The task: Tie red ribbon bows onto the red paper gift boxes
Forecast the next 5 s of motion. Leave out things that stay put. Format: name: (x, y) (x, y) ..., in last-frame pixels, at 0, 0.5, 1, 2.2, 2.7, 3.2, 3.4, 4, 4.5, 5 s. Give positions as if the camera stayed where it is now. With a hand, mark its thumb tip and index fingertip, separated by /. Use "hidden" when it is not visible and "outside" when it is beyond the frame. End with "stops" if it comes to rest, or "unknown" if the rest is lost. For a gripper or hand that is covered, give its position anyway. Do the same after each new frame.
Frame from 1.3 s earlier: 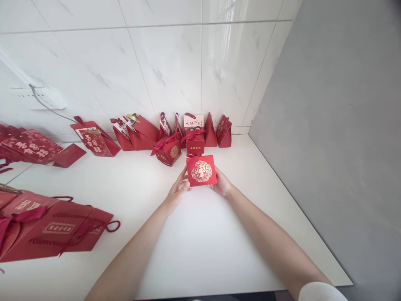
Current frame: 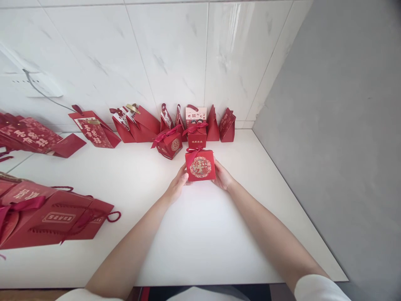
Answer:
small red gift box with ribbon bow: (200, 166) (195, 162) (194, 164) (185, 155) (195, 164) (190, 163) (183, 168) (184, 173) (194, 167) (200, 163)
left hand: (186, 173)/(189, 162) (188, 174)/(180, 157) (186, 175)/(181, 156) (177, 167)/(176, 158) (185, 175)/(183, 160) (180, 167)/(185, 161) (166, 162)/(181, 161) (171, 163)/(184, 164) (173, 170)/(190, 165) (192, 174)/(194, 178)
right hand: (212, 156)/(202, 157) (207, 165)/(199, 154) unknown

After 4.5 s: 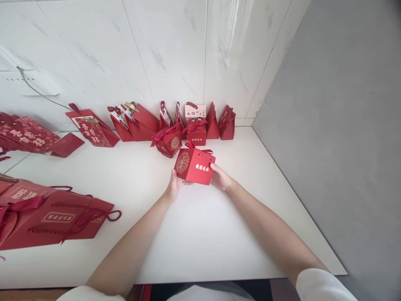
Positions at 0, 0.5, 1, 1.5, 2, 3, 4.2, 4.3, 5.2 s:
small red gift box with ribbon bow: (194, 165) (200, 161) (198, 160) (198, 160) (197, 165) (189, 169) (184, 184) stops
left hand: (173, 168)/(190, 163) (192, 172)/(194, 176) (192, 172)/(194, 179) (177, 168)/(190, 180) (179, 164)/(187, 164) (178, 164)/(181, 159) (184, 178)/(185, 165) stops
right hand: (209, 164)/(197, 162) (214, 153)/(197, 160) (214, 153)/(195, 163) (215, 158)/(200, 159) (210, 169)/(204, 151) (205, 170)/(199, 155) (202, 167)/(205, 173) (204, 166)/(204, 169) (198, 160)/(199, 174)

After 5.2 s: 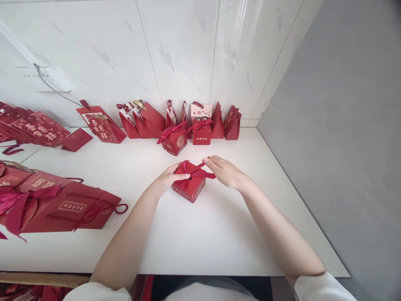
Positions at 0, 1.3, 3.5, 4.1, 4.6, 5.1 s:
small red gift box with ribbon bow: (189, 181) (189, 201) outside outside hidden hidden
left hand: (191, 174)/(191, 162) (199, 184)/(165, 172) outside outside unknown
right hand: (204, 157)/(204, 172) (236, 172)/(226, 163) (226, 184)/(224, 177) (224, 184)/(223, 177) (224, 179)/(223, 173) (229, 174)/(227, 168)

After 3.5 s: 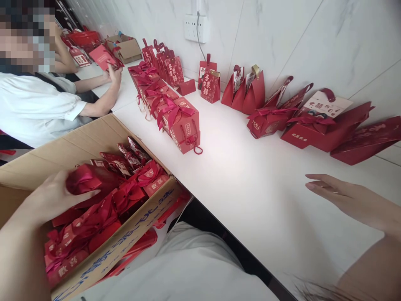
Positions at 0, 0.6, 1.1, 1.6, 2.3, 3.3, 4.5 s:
small red gift box with ribbon bow: (91, 183) (126, 164) hidden hidden hidden hidden hidden
bunch of red gift boxes with rope handles: hidden hidden hidden hidden (103, 78) (103, 78) (171, 92)
left hand: (100, 186)/(83, 176) (134, 169)/(120, 156) unknown
right hand: (311, 186)/(306, 180) (309, 184)/(305, 178) (315, 180)/(310, 176) (342, 178)/(330, 172) (376, 188)/(359, 176) (349, 184)/(336, 175) (342, 182)/(330, 175)

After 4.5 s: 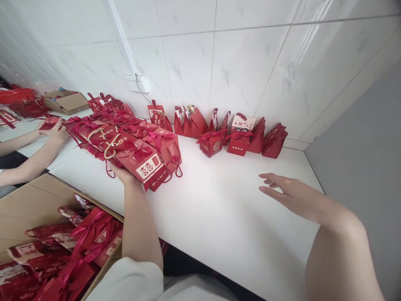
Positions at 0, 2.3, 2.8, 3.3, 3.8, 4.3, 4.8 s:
bunch of red gift boxes with rope handles: (117, 146) (126, 141) (127, 140) (131, 135) stops
right hand: (264, 184)/(262, 178) (190, 147)/(187, 145) (189, 150)/(189, 145) (184, 147)/(186, 141) (187, 145)/(189, 141) (169, 165)/(183, 146) (171, 163)/(181, 147)

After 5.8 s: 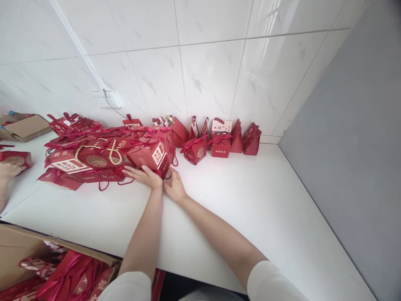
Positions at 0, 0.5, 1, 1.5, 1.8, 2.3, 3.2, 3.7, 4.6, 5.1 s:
small red gift box with ribbon bow: (221, 146) (220, 145) (220, 144) (223, 183) (223, 183) (215, 190) (205, 183) (207, 189) (210, 194) (210, 193)
left hand: (144, 166)/(125, 167) (204, 175)/(206, 163) (206, 177)/(208, 166) (195, 167)/(198, 165) (203, 170)/(205, 168) (209, 174)/(211, 177) (210, 176)/(206, 169) (211, 183)/(210, 175) (215, 188)/(213, 188) (211, 189)/(218, 192)
right hand: (165, 183)/(169, 167) (216, 153)/(216, 144) (213, 143)/(231, 132) (249, 174)/(241, 154) (249, 176)/(241, 168) (236, 188)/(240, 195) (212, 198)/(216, 203) (222, 206)/(220, 209) (231, 181)/(222, 182) (226, 181)/(221, 185)

